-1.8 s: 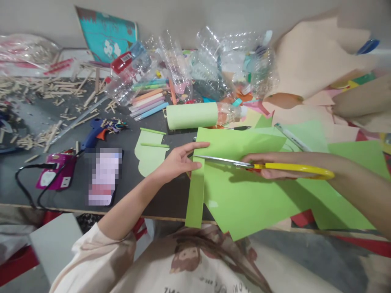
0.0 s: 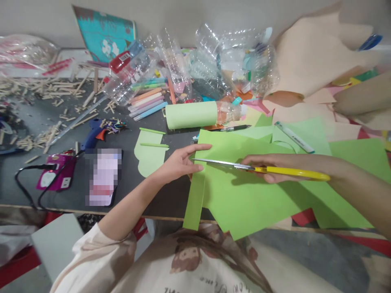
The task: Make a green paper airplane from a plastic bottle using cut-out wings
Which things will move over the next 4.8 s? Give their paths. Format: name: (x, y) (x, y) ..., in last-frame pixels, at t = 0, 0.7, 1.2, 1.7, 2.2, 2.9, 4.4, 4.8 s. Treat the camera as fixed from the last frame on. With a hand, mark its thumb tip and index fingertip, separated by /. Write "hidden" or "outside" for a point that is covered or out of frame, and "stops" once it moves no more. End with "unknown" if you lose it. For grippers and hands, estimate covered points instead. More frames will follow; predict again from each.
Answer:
scissors with red and yellow handles: (261, 169) (267, 166) (270, 164) (267, 153) stops
narrow green paper strip: (194, 200) (200, 196) (198, 179) stops
left hand: (207, 169)/(210, 147) (206, 168)/(209, 144) (199, 177)/(211, 160) (197, 145)/(199, 137) (199, 141)/(195, 122) (211, 152)/(204, 143) (210, 149)/(204, 145) (211, 149)/(204, 145)

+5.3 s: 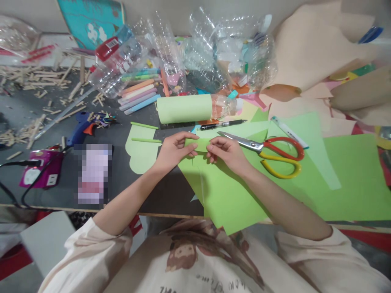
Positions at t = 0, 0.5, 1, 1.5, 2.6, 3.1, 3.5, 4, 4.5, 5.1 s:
black pen: (222, 125) (222, 125) (222, 125) (222, 125) (222, 125) (222, 125) (222, 125) (222, 125) (221, 125) (244, 150)
left hand: (204, 146)/(197, 141) (201, 143)/(193, 138) (198, 142)/(189, 141) (197, 140)/(189, 138) (196, 142)/(196, 140) (191, 140)/(193, 140) (205, 176)/(211, 175) (208, 181)/(212, 173) (208, 178)/(212, 172) (203, 180)/(209, 169)
right hand: (204, 148)/(208, 150) (207, 144)/(210, 148) (213, 137)/(217, 144) (212, 137)/(218, 144) (211, 136)/(216, 144) (211, 150)/(218, 153) (212, 151)/(213, 156) (211, 145)/(213, 150) (238, 123)/(226, 123) (214, 152)/(213, 154)

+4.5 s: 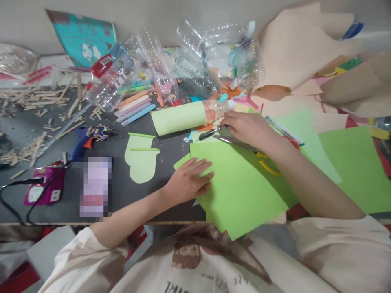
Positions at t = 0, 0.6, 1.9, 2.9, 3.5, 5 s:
black pen: (217, 129) (239, 153) (229, 169) (229, 169) (246, 162) (252, 153)
right hand: (233, 125)/(222, 127) (212, 156)/(211, 158) (208, 154)/(203, 151) (207, 153)/(203, 153) (217, 151)/(210, 149) (227, 139)/(220, 144)

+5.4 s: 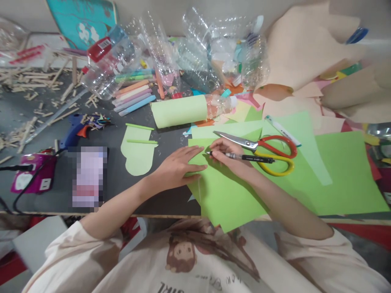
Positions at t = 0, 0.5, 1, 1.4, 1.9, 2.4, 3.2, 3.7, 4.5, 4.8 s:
black pen: (241, 156) (237, 158) (237, 160) (238, 158) (234, 162) (238, 160) (240, 156) (242, 151) stops
right hand: (209, 152)/(212, 154) (208, 158)/(209, 162) (209, 156)/(210, 161) (209, 155)/(211, 160) (209, 156)/(212, 162) (212, 153)/(215, 160) (214, 153)/(218, 158) stops

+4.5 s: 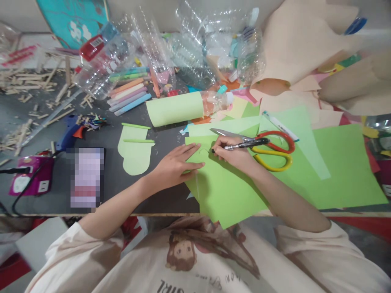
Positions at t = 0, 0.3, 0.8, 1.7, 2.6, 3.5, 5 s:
black pen: (239, 145) (240, 145) (233, 154) (240, 145) (233, 141) (229, 121) (229, 121)
left hand: (194, 170)/(202, 166) (194, 170)/(202, 166) (195, 171)/(203, 167) (193, 170)/(203, 166) (195, 166)/(200, 162) (200, 180)/(202, 170) (203, 166)/(190, 174)
right hand: (212, 149)/(216, 153) (213, 149)/(217, 153) (206, 152)/(210, 158) (213, 148)/(217, 154) (238, 128)/(223, 122) (209, 147)/(206, 149) (206, 150)/(207, 147)

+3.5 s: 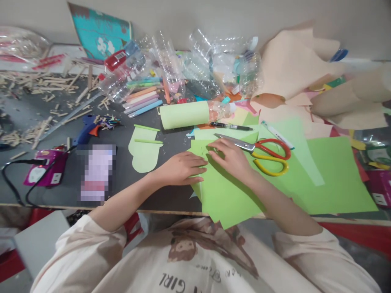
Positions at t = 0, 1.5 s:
left hand: (203, 180)/(205, 172) (208, 166)/(195, 174)

